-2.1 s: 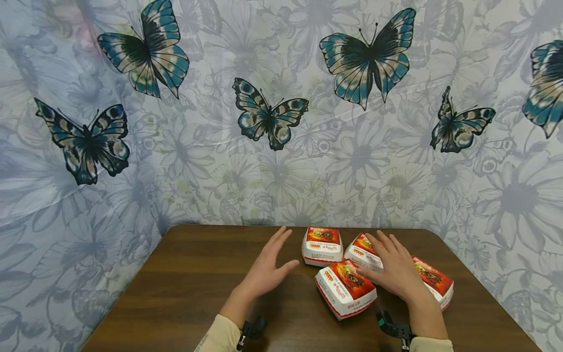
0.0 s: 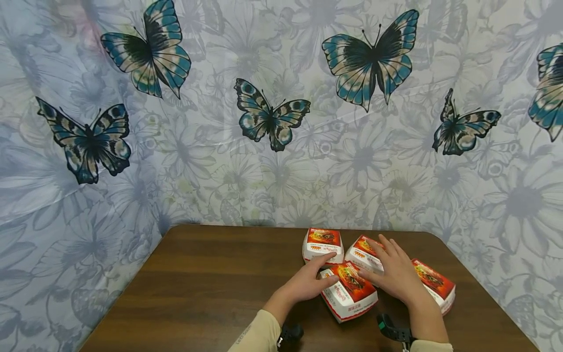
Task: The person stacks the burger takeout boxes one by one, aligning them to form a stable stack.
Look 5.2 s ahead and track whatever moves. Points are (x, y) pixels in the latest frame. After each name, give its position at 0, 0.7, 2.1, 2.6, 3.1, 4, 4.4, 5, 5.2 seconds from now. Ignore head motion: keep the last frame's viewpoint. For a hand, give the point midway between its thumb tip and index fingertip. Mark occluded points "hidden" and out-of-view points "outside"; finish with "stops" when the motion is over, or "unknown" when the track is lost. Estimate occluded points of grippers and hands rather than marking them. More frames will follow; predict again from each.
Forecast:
red and white burger box: (347, 291) (349, 292) (337, 297) (337, 300) (331, 298) (307, 292) stops
left hand: (338, 266) (344, 278) (322, 290) (328, 298) (319, 300) (298, 290) (295, 284) (294, 281) (293, 279)

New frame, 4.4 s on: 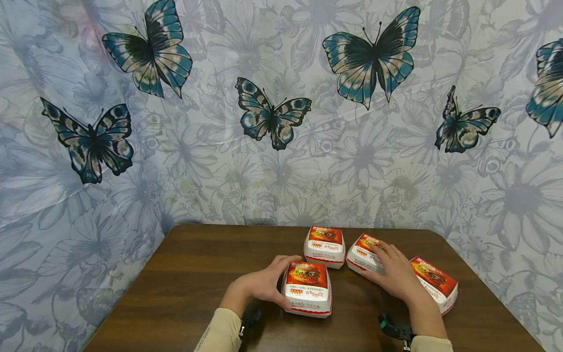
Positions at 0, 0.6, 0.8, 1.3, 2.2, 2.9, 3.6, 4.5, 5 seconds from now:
red and white burger box: (307, 288) (307, 288) (307, 288) (306, 288) (307, 287) (307, 287) (307, 295) (307, 299) (307, 300)
red and white burger box: (369, 255) (371, 257) (370, 258) (368, 261) (370, 257) (353, 246) (317, 260) (309, 267) (308, 268)
left hand: (297, 283) (296, 279) (295, 277) (295, 279) (295, 278) (294, 280) (294, 280) (297, 284) (288, 272)
right hand: (368, 261) (376, 258) (377, 260) (375, 263) (379, 254) (363, 247) (328, 259) (317, 266) (317, 266)

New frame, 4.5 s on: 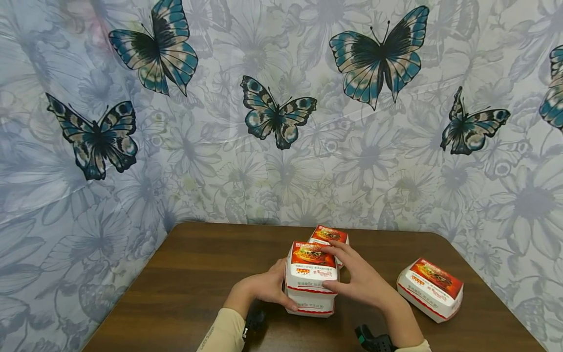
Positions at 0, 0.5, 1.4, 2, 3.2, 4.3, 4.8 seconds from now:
left hand: (300, 286) (291, 274) (305, 259) stops
right hand: (321, 268) (321, 267) (320, 268) (330, 255) (341, 252) stops

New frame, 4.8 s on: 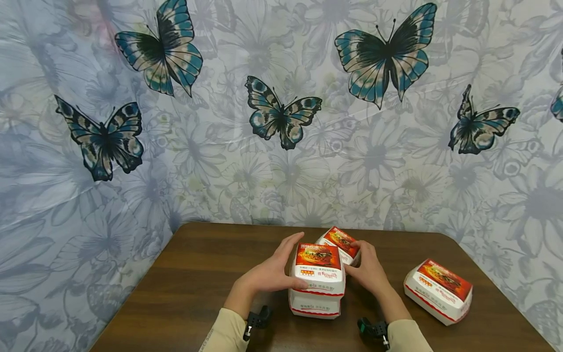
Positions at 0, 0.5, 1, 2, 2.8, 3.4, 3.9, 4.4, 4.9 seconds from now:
red and white burger box: (318, 270) (318, 269) (318, 270) (318, 269) (318, 270) (318, 279) (318, 282) stops
red and white burger box: (339, 244) (342, 243) (350, 237) (361, 217) (344, 230) (331, 242) (325, 247) stops
right hand: (349, 256) (353, 252) (360, 245) (376, 228) (368, 234) (352, 244) (345, 247) (341, 248) (340, 244)

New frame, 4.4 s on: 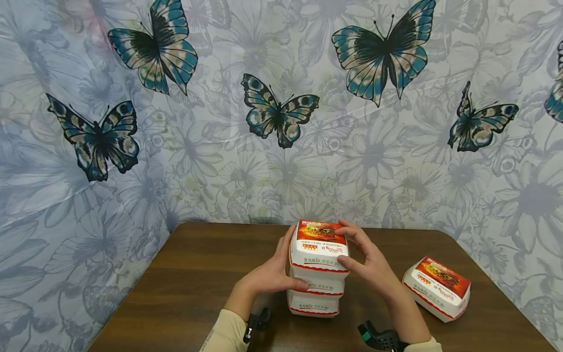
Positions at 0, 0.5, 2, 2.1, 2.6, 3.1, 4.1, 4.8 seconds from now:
red and white burger box: (437, 288) (437, 288) (437, 288) (437, 288) (437, 288) (432, 294) (423, 285) (417, 282)
right hand: (338, 246) (338, 243) (376, 235) (383, 234) (413, 237) (423, 260) (433, 281) (426, 276)

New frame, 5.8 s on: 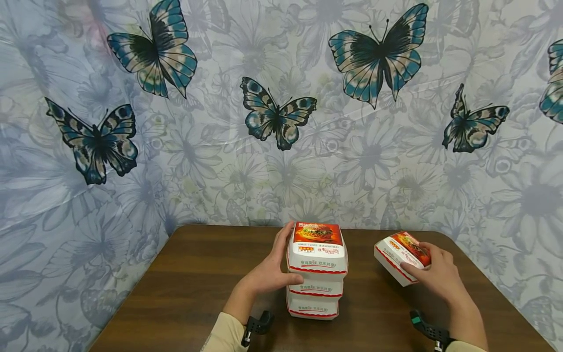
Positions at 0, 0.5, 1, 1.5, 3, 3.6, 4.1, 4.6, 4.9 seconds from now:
red and white burger box: (318, 248) (317, 249) (317, 249) (317, 250) (314, 257) stops
red and white burger box: (403, 257) (396, 241) (389, 232) (389, 218) (337, 229) (328, 227) (320, 227) stops
right hand: (414, 254) (408, 241) (402, 234) (402, 223) (358, 227) (350, 232) (344, 233) (340, 234) (340, 235)

